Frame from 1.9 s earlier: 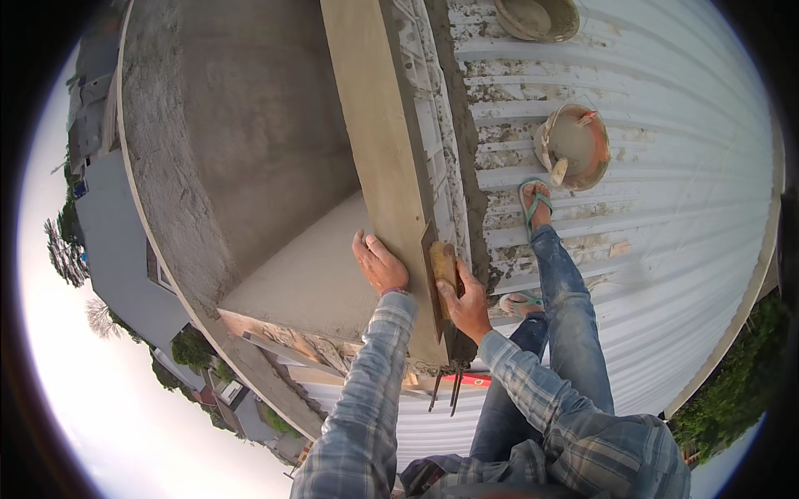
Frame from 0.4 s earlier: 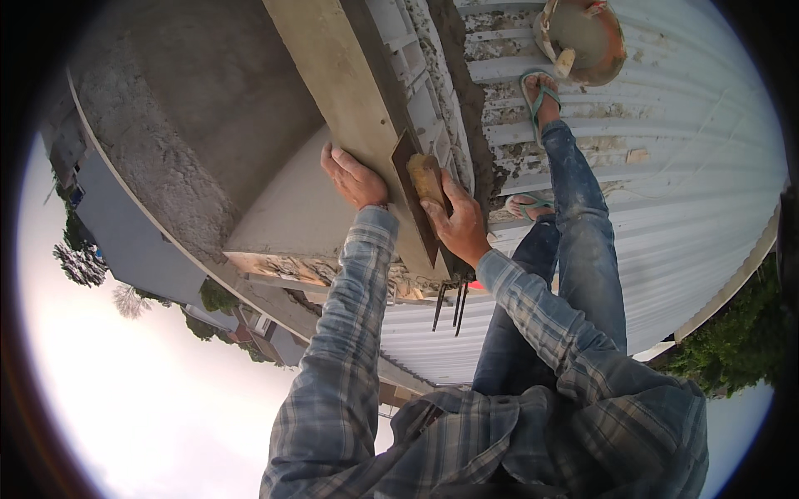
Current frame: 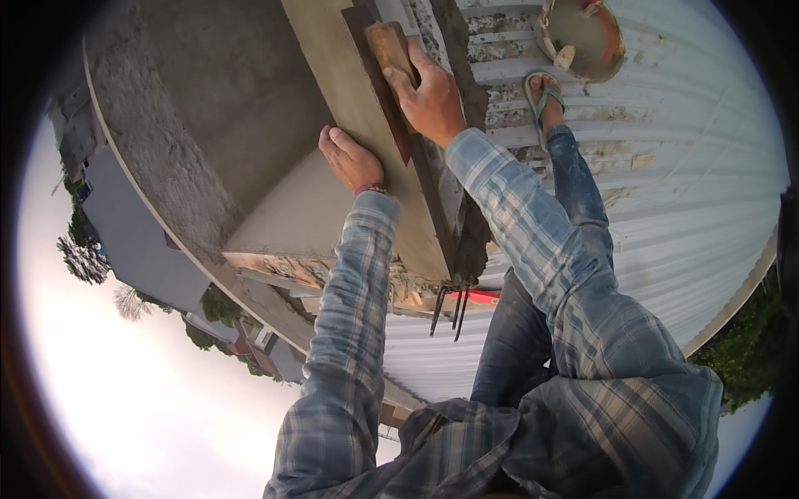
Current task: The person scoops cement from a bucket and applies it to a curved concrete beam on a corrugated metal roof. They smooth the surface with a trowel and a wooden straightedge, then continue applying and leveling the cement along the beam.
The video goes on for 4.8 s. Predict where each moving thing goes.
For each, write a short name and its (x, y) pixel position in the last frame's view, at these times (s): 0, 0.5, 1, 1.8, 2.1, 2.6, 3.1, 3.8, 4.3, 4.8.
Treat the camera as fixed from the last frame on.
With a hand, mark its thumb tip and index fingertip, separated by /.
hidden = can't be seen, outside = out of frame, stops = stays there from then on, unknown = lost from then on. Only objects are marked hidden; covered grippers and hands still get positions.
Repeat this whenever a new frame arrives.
steel finishing trowel with wooden handle: (385, 69) (419, 153) (398, 114) outside (377, 13) (407, 45) (446, 145) outside outside outside
left hand: (332, 132)/(327, 128) (335, 146)/(329, 138) (331, 142)/(325, 135) (345, 147)/(337, 140) (349, 160)/(340, 154) (355, 154)/(343, 147) (347, 141)/(333, 138) (362, 131)/(353, 132) (363, 132)/(355, 133) (363, 139)/(354, 140)
right hand: (387, 72)/(404, 47) (425, 155)/(433, 123) (406, 122)/(421, 94) outside (378, 17)/outside (399, 44)/(410, 17) (439, 148)/(451, 117) outside outside outside

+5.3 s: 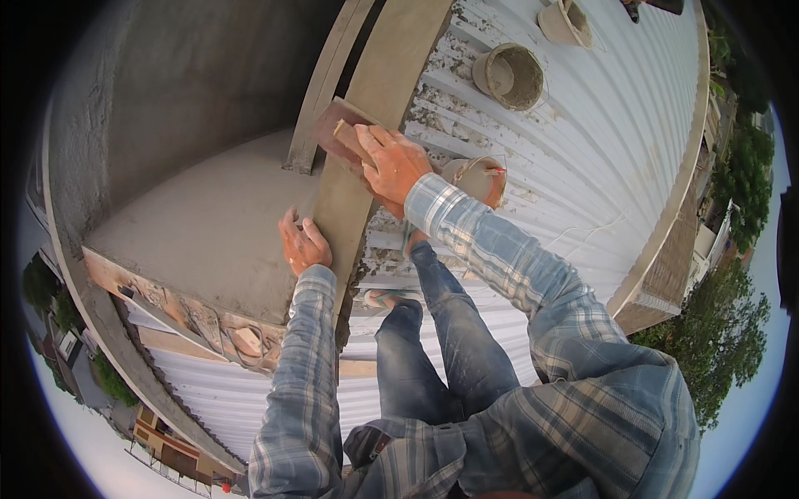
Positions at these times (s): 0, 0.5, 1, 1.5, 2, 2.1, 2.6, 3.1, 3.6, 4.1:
steel finishing trowel with wooden handle: (360, 150) (344, 163) (399, 86) (425, 70) (419, 38) (364, 121) (354, 164) (418, 45) (385, 81) (345, 177)
right hand: (367, 164)/(361, 126) (357, 157)/(350, 121) (403, 91)/(413, 57) (430, 74)/(444, 43) (424, 39)/(434, 11) (379, 112)/(371, 78) (368, 158)/(355, 124) (426, 50)/(428, 19) (394, 87)/(392, 53) (362, 173)/(352, 137)

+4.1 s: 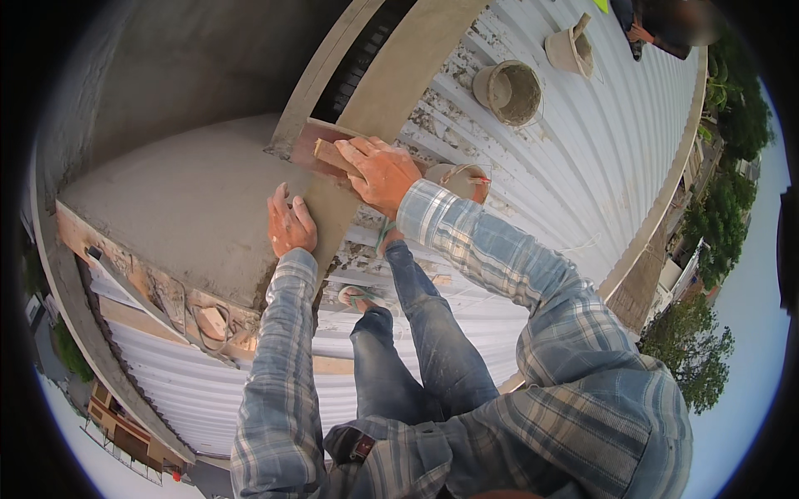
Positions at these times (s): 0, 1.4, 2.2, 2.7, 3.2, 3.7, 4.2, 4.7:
steel finishing trowel with wooden handle: (345, 158) (403, 123) (336, 207) (372, 149) (426, 84) (376, 129) (334, 229) (328, 261)
left hand: (296, 199)/(283, 184) (405, 382)/(371, 368) (396, 364)/(362, 351) (395, 362)/(360, 349) (402, 364)/(369, 354) (388, 372)/(362, 360) (249, 377)/(254, 357) (296, 180)/(279, 166)
right hand: (363, 157)/(359, 119) (377, 127)/(394, 96) (342, 214)/(340, 183) (371, 158)/(372, 126) (410, 91)/(415, 57) (369, 153)/(369, 121) (337, 242)/(350, 207) (324, 264)/(341, 241)

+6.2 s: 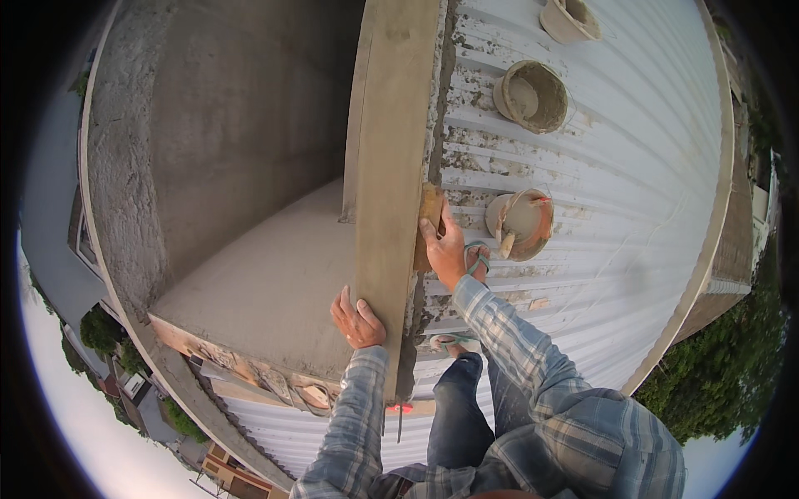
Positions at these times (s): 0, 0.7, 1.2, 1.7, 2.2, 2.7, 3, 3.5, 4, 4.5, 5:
steel finishing trowel with wooden handle: (427, 218) (483, 50) (425, 251) (421, 193) (433, 138) (426, 161) (451, 59) (459, 36) (473, 134) (386, 217) (376, 236)
right hand: (425, 214)/(439, 190) (448, 25)/(457, 14) (417, 262)/(429, 233) (427, 175)/(441, 155) (425, 177)/(444, 150) (426, 164)/(440, 138) (451, 57)/(461, 42) (459, 14)/(470, 1) (468, 135)/(484, 104) (393, 204)/(381, 175) (388, 209)/(372, 180)

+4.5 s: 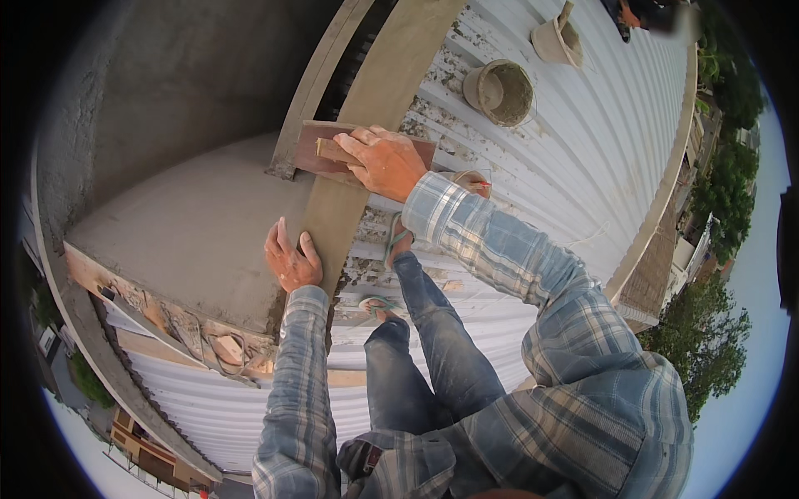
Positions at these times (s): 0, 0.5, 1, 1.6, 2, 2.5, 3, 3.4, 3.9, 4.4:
steel finishing trowel with wooden handle: (352, 152) (337, 169) (348, 152) (340, 198) (308, 270) (305, 304) (344, 226) (327, 286) (376, 262) (328, 309)
left hand: (301, 235)/(279, 218) (301, 235)/(278, 220) (304, 236)/(283, 220) (295, 232)/(271, 220) (372, 347)/(345, 335) (434, 378)/(398, 362) (433, 378)/(400, 363) (429, 375)/(394, 361) (408, 358)/(381, 346) (398, 361)/(382, 348)
right hand: (363, 141)/(360, 110) (358, 144)/(351, 112) (362, 142)/(361, 109) (352, 198)/(346, 163) (317, 261)/(306, 233) (315, 299)/(301, 276) (341, 225)/(335, 198) (335, 284)/(317, 265) (378, 249)/(387, 226) (327, 298)/(342, 272)

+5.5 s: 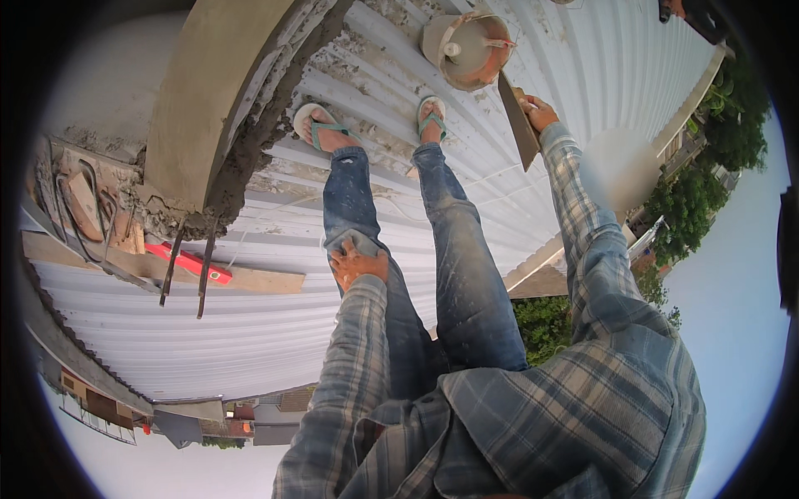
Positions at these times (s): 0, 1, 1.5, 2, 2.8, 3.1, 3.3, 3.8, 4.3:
steel finishing trowel with wooden handle: (519, 117) (552, 199) (594, 111) (598, 12) (576, 6) (601, 4) outside outside outside
left hand: (378, 253)/(346, 242) (464, 188)/(429, 168) (456, 163)/(430, 154) (495, 134)/(468, 141) (527, 159)/(508, 167) stops
right hand: (518, 99)/(519, 100) (561, 186)/(551, 184) (603, 95)/(589, 89) (603, 8)/(597, 5) (597, 5)/(583, 2) (614, 9)/(599, 1) outside outside outside

